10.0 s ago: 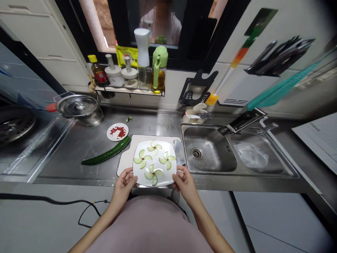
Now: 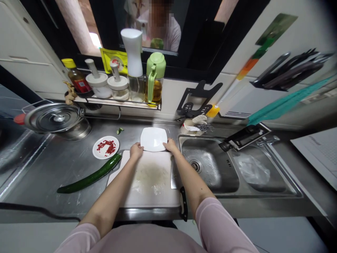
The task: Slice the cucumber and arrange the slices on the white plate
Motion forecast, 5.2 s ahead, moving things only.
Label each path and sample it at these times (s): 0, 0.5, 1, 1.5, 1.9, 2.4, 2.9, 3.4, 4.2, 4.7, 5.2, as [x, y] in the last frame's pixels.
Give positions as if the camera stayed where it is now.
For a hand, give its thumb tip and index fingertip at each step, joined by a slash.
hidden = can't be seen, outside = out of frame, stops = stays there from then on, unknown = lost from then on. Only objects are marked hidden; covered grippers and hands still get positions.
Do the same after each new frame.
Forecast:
long green cucumber: [93, 178] [93, 178] [93, 178] [93, 178] [93, 178] [92, 175] [108, 187] [112, 190] [111, 195] stops
black-handled cleaver: [179, 186] [179, 186] [179, 186] [179, 186] [179, 186] [177, 184] [177, 184] [176, 184] [154, 190] [151, 188] [150, 189]
left hand: [142, 147]/[142, 146] [144, 147]/[143, 145] [144, 147]/[142, 143] [144, 162]/[144, 158] [115, 170]/[114, 164] [111, 169]/[106, 159] [123, 186]/[122, 172] [130, 193]/[131, 179] [138, 189]/[141, 180] stops

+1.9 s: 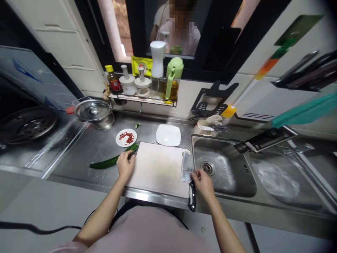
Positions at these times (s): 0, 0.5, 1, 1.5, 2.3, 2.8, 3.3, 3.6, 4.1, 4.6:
long green cucumber: [115, 161] [114, 159] [126, 170] [130, 174] stops
black-handled cleaver: [188, 174] [187, 175] [187, 175] [187, 174] [166, 174] [165, 172] [164, 173] stops
left hand: [133, 156]/[132, 151] [129, 156]/[126, 147] [139, 170]/[139, 158] [144, 178]/[146, 166] [152, 175]/[154, 169] stops
right hand: [193, 172]/[194, 172] [188, 181]/[193, 179] [187, 182]/[191, 179] [188, 181]/[189, 179] [169, 182]/[169, 182] [167, 181]/[166, 181] [166, 182]/[165, 182] stops

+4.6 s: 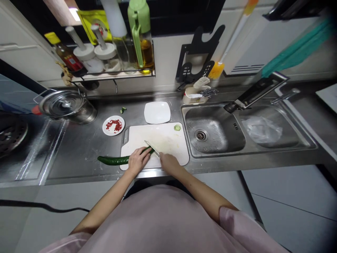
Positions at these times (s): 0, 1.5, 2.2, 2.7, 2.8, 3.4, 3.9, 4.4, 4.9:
black-handled cleaver: [156, 151] [169, 150] [165, 146] [166, 143] [166, 143] [166, 143] [161, 140] [155, 148] [154, 151]
thin cucumber slice: hidden [157, 145] [156, 143] [139, 131] [138, 130] stops
left hand: [149, 155]/[151, 148] [156, 148]/[155, 143] [155, 142]/[154, 141] [135, 130]/[136, 130] [135, 129]/[135, 129] [133, 129]/[134, 127] [144, 143]/[145, 141] [148, 154]/[149, 150] [148, 154]/[150, 150]
right hand: [163, 159]/[161, 158] [175, 152]/[170, 144] [172, 148]/[168, 141] [175, 146]/[172, 140] [175, 146]/[173, 140] [175, 146]/[173, 141] [167, 148]/[167, 149] [163, 156]/[162, 154] [162, 159]/[161, 157]

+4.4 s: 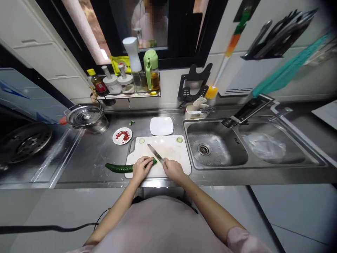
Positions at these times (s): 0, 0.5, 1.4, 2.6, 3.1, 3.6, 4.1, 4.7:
black-handled cleaver: [158, 156] [157, 159] [158, 161] [158, 161] [157, 161] [157, 160] [166, 155] [175, 154]
left hand: [151, 162]/[153, 158] [152, 162]/[153, 159] [153, 163]/[155, 160] [153, 163]/[155, 159] [153, 162]/[154, 159] [152, 161]/[154, 159] [152, 157]/[153, 156] [158, 154]/[161, 152]
right hand: [165, 164]/[164, 163] [165, 167]/[164, 166] [165, 169]/[164, 169] [164, 169]/[163, 169] [163, 168]/[162, 169] [163, 167]/[162, 167] [174, 163]/[173, 163] [180, 162]/[179, 162]

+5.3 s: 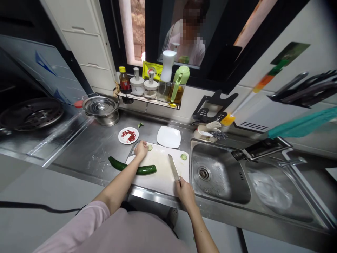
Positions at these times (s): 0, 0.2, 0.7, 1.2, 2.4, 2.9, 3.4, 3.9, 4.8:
black-handled cleaver: [175, 170] [174, 170] [173, 170] [171, 168] [158, 173] stops
left hand: [147, 147]/[146, 145] [146, 146]/[146, 144] [146, 146]/[146, 144] [147, 147]/[148, 146] [152, 171]/[154, 170] stops
right hand: [178, 181]/[177, 181] [178, 181]/[177, 181] [177, 180]/[175, 180] [175, 178]/[174, 179] [163, 183]/[162, 184] [163, 184]/[162, 184] stops

